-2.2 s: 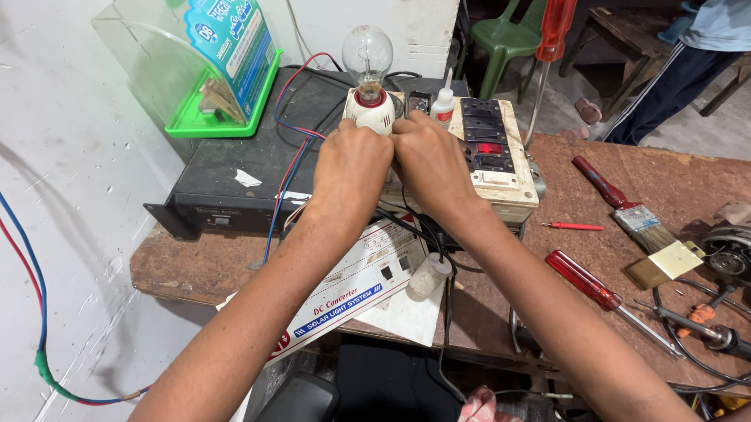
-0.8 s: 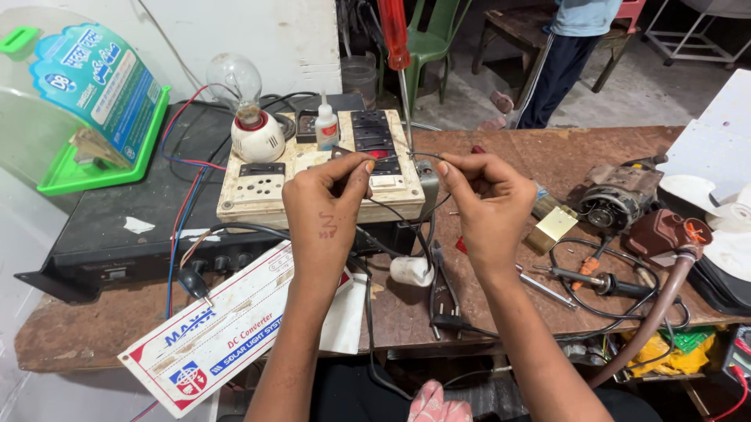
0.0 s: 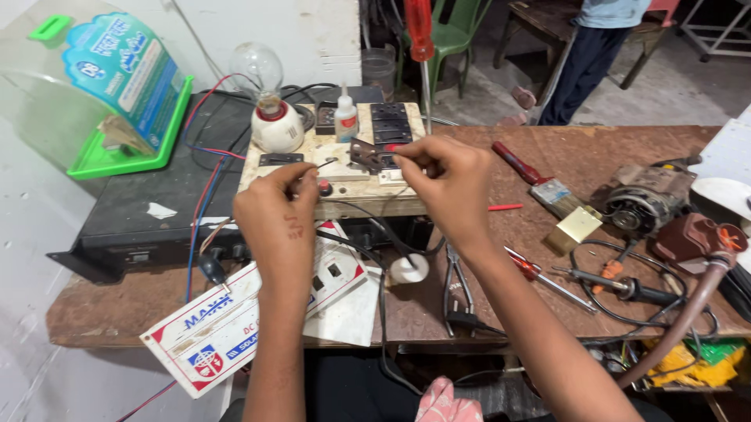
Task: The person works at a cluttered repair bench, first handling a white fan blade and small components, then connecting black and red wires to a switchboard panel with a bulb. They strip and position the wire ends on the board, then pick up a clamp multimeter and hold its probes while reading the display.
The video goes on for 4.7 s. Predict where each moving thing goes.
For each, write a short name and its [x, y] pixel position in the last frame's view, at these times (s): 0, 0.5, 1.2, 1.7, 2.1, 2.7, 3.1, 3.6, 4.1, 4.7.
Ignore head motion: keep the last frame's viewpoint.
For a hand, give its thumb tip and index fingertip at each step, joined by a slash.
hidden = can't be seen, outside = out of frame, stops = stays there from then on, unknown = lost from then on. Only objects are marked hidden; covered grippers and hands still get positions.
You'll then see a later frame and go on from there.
white cylindrical capacitor with two black wires: [408, 270] [365, 275] [369, 273] [371, 275] [351, 253] [429, 257] [434, 253] [435, 251] [362, 281] [368, 272]
left hand: [314, 174]/[306, 167] [242, 179]/[247, 173] [265, 175]/[270, 174] [270, 170]/[275, 170] [260, 143]/[259, 142] [377, 130]/[382, 125] [394, 132]/[398, 127] [362, 140]/[365, 131] [258, 178]/[259, 175] [248, 175]/[252, 170]
right hand: [403, 160]/[403, 151] [317, 160]/[315, 154] [314, 164]/[308, 160] [314, 167]/[307, 161] [342, 120]/[340, 114] [452, 128]/[452, 121] [460, 133]/[460, 124] [461, 133]/[464, 123] [343, 159]/[341, 152] [313, 158]/[308, 154]

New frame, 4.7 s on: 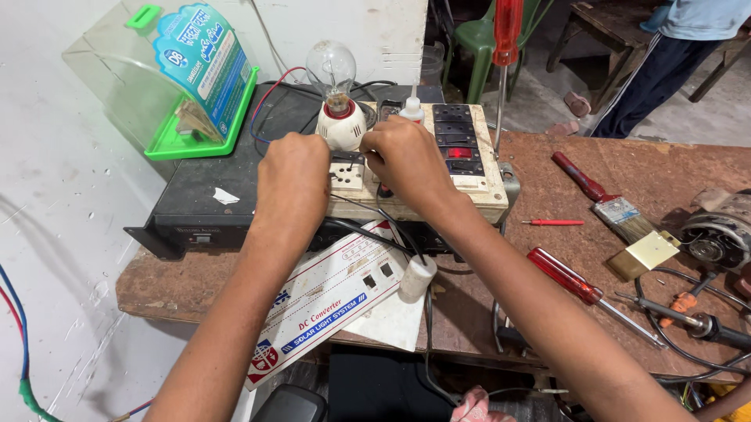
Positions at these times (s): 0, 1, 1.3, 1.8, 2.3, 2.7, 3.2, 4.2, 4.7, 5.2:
white cylindrical capacitor with two black wires: [417, 277] [416, 278] [408, 272] [515, 285] [530, 283] [575, 333] [561, 308] [548, 329] [548, 321] [544, 305]
left hand: [308, 169]/[311, 165] [323, 166]/[327, 168] [320, 153]/[323, 149] [449, 140]/[454, 132] [516, 145]/[522, 133] [568, 180]/[573, 164] [577, 194]/[582, 179] [562, 191]/[564, 176] [570, 194]/[573, 183] [490, 180]/[490, 169]
right hand: [372, 157]/[367, 152] [364, 156]/[361, 157] [399, 139]/[397, 130] [547, 138]/[546, 129] [627, 146]/[634, 139] [657, 184]/[671, 178] [633, 196]/[643, 190] [646, 206]/[657, 203] [640, 207]/[652, 202] [612, 184]/[619, 177]

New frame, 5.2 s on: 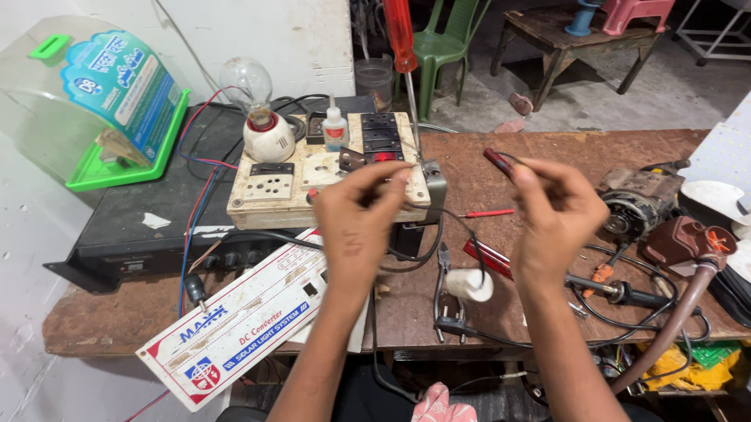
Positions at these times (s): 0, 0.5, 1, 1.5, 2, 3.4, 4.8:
white cylindrical capacitor with two black wires: [468, 285] [372, 254] [376, 253] [376, 254] [378, 255] [383, 257] [446, 283]
left hand: [406, 174]/[407, 164] [245, 194]/[243, 185] [247, 184]/[246, 183] [252, 184]/[257, 180] [264, 178]/[269, 180] [365, 148]/[367, 140] [418, 166]/[421, 160]
right hand: [514, 168]/[519, 161] [312, 162]/[306, 156] [301, 160]/[300, 159] [303, 163]/[301, 161] [303, 168]/[300, 165] [448, 146]/[451, 140] [494, 169]/[501, 157]

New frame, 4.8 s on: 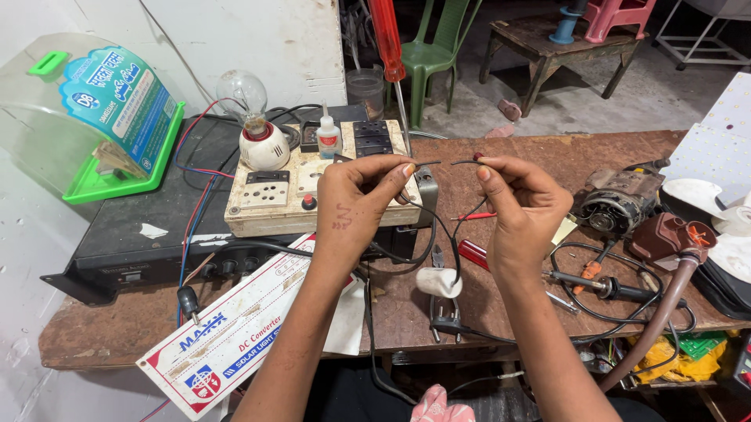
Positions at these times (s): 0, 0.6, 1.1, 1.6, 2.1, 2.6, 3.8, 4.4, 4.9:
white cylindrical capacitor with two black wires: [439, 282] [447, 288] [442, 292] [442, 291] [447, 290] [451, 288] [372, 262] stops
left hand: [409, 170]/[412, 164] [424, 170]/[427, 164] [425, 170]/[427, 164] [422, 173]/[424, 168] [425, 173]/[426, 168] [417, 173]/[421, 167] [239, 192]/[239, 192] [252, 185]/[259, 181] [259, 182]/[263, 183]
right hand: [482, 171]/[488, 160] [490, 171]/[496, 161] [486, 174]/[492, 165] [489, 175]/[495, 166] [488, 176]/[493, 167] [489, 171]/[494, 162] [300, 166]/[295, 163] [298, 175]/[294, 172] [302, 172]/[294, 170]

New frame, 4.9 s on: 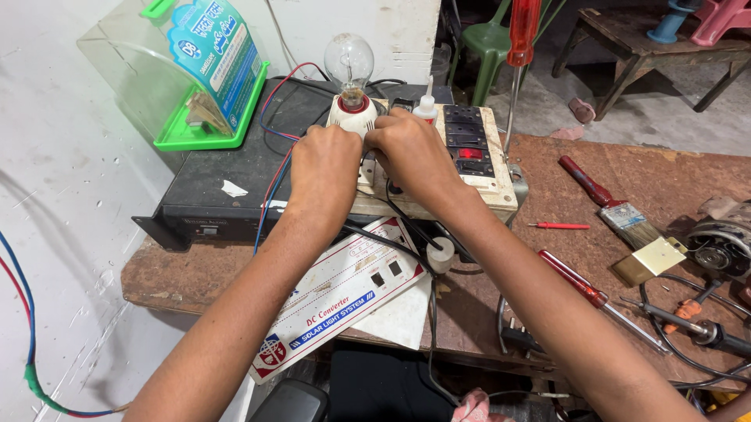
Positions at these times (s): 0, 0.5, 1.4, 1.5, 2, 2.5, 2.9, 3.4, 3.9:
white cylindrical capacitor with two black wires: [440, 254] [440, 254] [440, 256] [437, 255] [450, 260] [460, 281] [453, 270] [436, 275] [429, 276]
left hand: [335, 156]/[338, 158] [337, 159]/[340, 160] [346, 159]/[348, 161] [337, 153]/[339, 155] [400, 149]/[399, 139] [421, 150]/[422, 138] [384, 149]/[382, 137] [343, 164]/[342, 153] [323, 162]/[328, 159]
right hand: [381, 153]/[374, 149] [382, 154]/[376, 151] [385, 153]/[380, 151] [400, 139]/[396, 135] [487, 147]/[486, 138] [499, 154]/[500, 143] [475, 151]/[477, 143] [422, 153]/[421, 142] [378, 159]/[373, 153]

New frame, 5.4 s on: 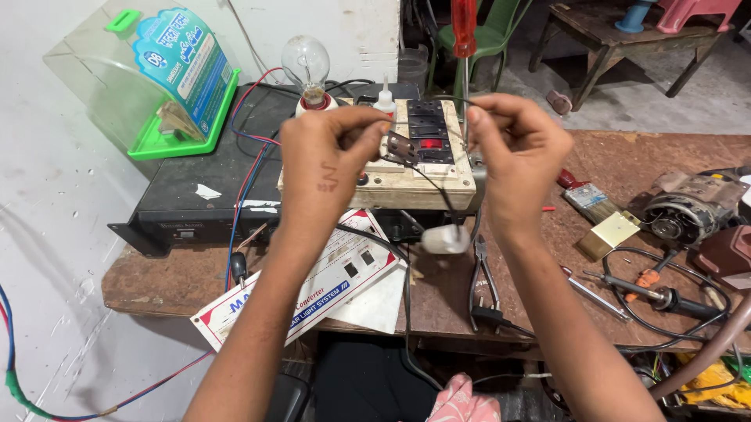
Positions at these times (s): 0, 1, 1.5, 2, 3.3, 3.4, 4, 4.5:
white cylindrical capacitor with two black wires: [446, 239] [458, 276] [466, 274] [468, 284] [478, 286] [472, 289] [465, 282] [468, 277]
left hand: [382, 123]/[385, 113] [443, 158]/[445, 145] [441, 161]/[445, 147] [444, 160]/[449, 146] [441, 169]/[448, 154] stops
right hand: [472, 109]/[474, 100] [531, 167]/[535, 163] [526, 168]/[532, 164] [525, 168]/[530, 165] [516, 174]/[522, 171] [517, 174]/[524, 171] [520, 172]/[524, 168] [520, 171]/[526, 165]

